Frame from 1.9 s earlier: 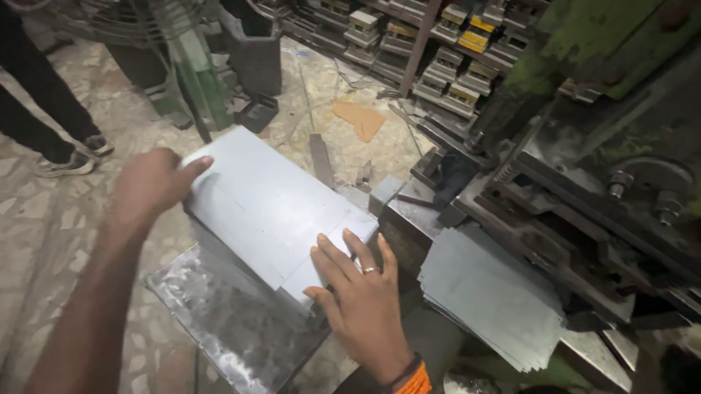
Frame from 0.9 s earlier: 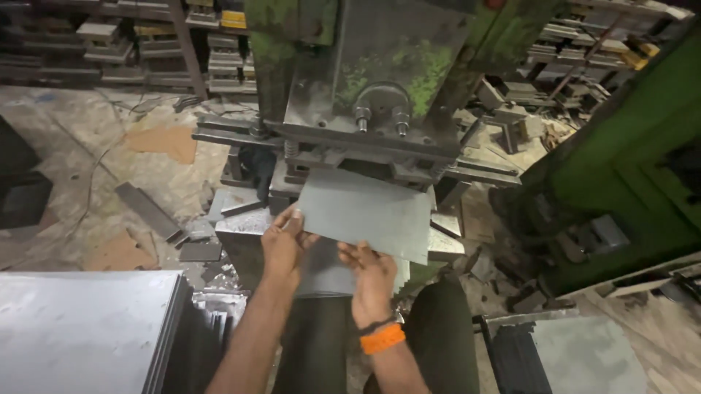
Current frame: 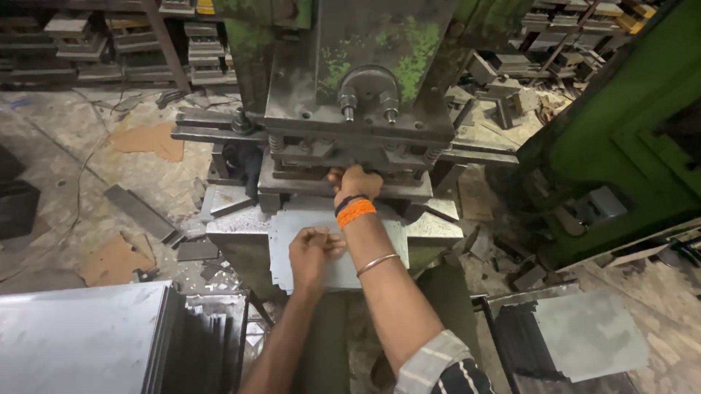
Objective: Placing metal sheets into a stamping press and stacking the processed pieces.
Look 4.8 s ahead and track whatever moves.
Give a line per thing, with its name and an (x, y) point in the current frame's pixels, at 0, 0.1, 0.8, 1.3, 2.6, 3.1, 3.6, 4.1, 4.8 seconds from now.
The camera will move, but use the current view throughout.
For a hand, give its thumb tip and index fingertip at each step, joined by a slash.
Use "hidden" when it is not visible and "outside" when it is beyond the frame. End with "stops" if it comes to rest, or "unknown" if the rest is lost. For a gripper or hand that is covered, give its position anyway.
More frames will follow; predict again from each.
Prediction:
grey rectangular metal sheet: (353, 160) (353, 160) (353, 163) (358, 162) (353, 165) (355, 172) (351, 213) (317, 268) (317, 268)
grey rectangular metal sheet: (71, 345) (71, 345) (71, 345) (71, 345) (71, 345) (71, 345) (71, 345) (54, 367) (63, 353)
left hand: (322, 233)/(326, 230) (323, 233)/(327, 231) (327, 233)/(333, 234) (328, 239)/(336, 234) (325, 240)/(334, 234) (327, 241)/(334, 241) (182, 336)/(183, 314) outside outside
right hand: (358, 170)/(357, 171) (359, 170)/(356, 170) (352, 176)/(351, 182) (338, 190)/(348, 171) (331, 199)/(351, 173) (354, 180)/(353, 183) (365, 246)/(360, 246) (294, 315)/(291, 305) outside/(112, 373)

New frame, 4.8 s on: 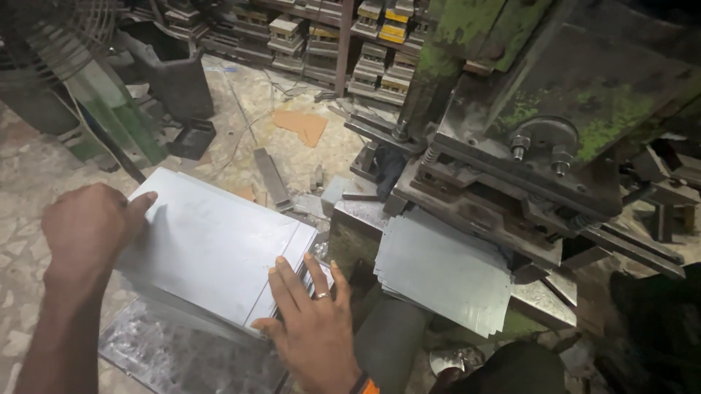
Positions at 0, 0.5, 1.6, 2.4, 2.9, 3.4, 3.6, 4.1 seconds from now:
grey rectangular metal sheet: (206, 246) (211, 246) (214, 252) (419, 272) (468, 242) (483, 203) (480, 199) (489, 208)
left hand: (148, 203)/(121, 227) (163, 172)/(134, 175) (149, 164)/(140, 170) (363, 212)/(354, 204) (379, 251)/(386, 254) (419, 294)/(422, 295) (427, 302)/(432, 305) (428, 305)/(434, 308)
right hand: (250, 320)/(271, 273) (257, 313)/(275, 271) (263, 315)/(273, 270) (418, 322)/(421, 327) (462, 264)/(464, 271) (475, 201)/(467, 208) (477, 202)/(470, 208) (480, 215)/(470, 222)

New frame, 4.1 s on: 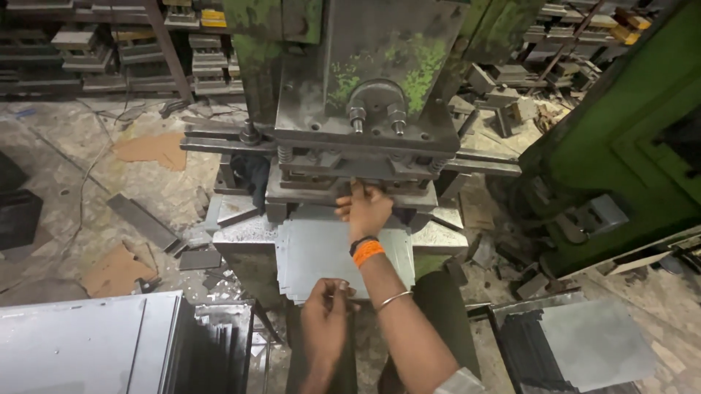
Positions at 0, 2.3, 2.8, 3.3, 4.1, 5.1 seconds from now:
grey rectangular metal sheet: (359, 172) (333, 276) stops
grey rectangular metal sheet: (66, 350) hidden (14, 375) (171, 289) (352, 218) (356, 177)
right hand: (357, 181)/(352, 191) (304, 334)/(298, 329) outside (271, 359)/(257, 328) (375, 243)/(373, 249) (357, 179)/(348, 192)

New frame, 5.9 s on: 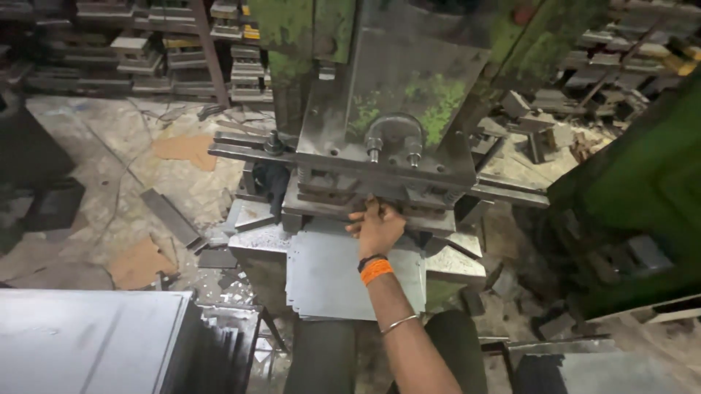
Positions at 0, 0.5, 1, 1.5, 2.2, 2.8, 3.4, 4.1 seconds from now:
grey rectangular metal sheet: (375, 190) (378, 191) (371, 222) (361, 270) (361, 270) (361, 270) (361, 270) hidden
grey rectangular metal sheet: (60, 341) (121, 298) (375, 251) (373, 197) (383, 182) (377, 181) (377, 183) (362, 263)
right hand: (372, 200)/(366, 206) (378, 196)/(379, 199) (367, 314)/(361, 321) (376, 205)/(371, 209) (384, 189)/(375, 200) (375, 192)/(372, 204) (381, 189)/(375, 188) (360, 289)/(358, 316)

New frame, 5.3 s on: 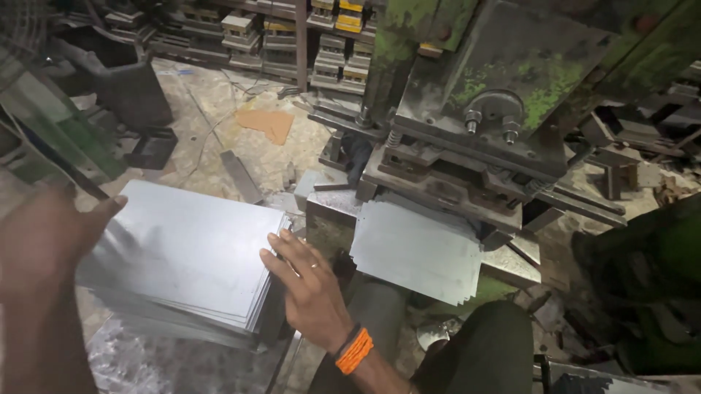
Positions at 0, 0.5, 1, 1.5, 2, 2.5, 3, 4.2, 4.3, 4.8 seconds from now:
grey rectangular metal sheet: (181, 250) (189, 252) (190, 246) (191, 239) (161, 220) (421, 233) (449, 186) (455, 175) stops
left hand: (114, 204)/(81, 199) (141, 176)/(111, 203) (126, 166)/(90, 183) (133, 150)/(75, 151) (80, 181)/(52, 187) (351, 202)/(355, 204) (373, 199)/(394, 213) (400, 226)/(408, 231) stops
right hand: (294, 286)/(262, 253) (296, 289)/(268, 257) (293, 285)/(265, 255) (286, 274)/(272, 266) (303, 268)/(284, 245) (420, 277)/(422, 292) (445, 194)/(446, 209) (448, 185)/(442, 195) stops

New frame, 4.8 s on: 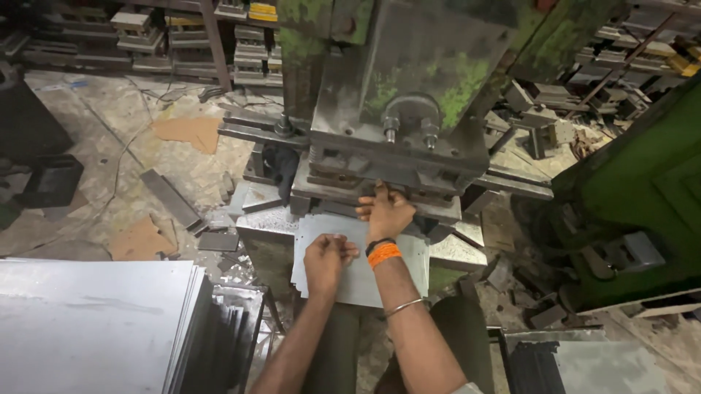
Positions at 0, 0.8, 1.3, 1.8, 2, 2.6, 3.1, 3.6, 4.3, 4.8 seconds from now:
grey rectangular metal sheet: (383, 176) (386, 212) (347, 262) stops
grey rectangular metal sheet: (85, 326) (85, 326) (102, 318) (86, 243) (321, 213) (376, 186) (384, 174) (382, 172) (378, 177) (378, 199)
left hand: (334, 238)/(346, 240) (287, 225)/(285, 215) outside outside (202, 222)/(204, 215) (306, 209)/(324, 214) (332, 221)/(342, 224) (335, 221)/(343, 223) (330, 224)/(338, 225) (232, 236)/(224, 219)
right hand: (379, 184)/(376, 196) (370, 253)/(364, 263) (158, 378)/(153, 330) (207, 334)/(221, 271) (318, 325)/(323, 291) (373, 197)/(376, 201) (381, 177)/(374, 181) (377, 182)/(375, 190) (373, 186)/(370, 192) (371, 229)/(366, 237)

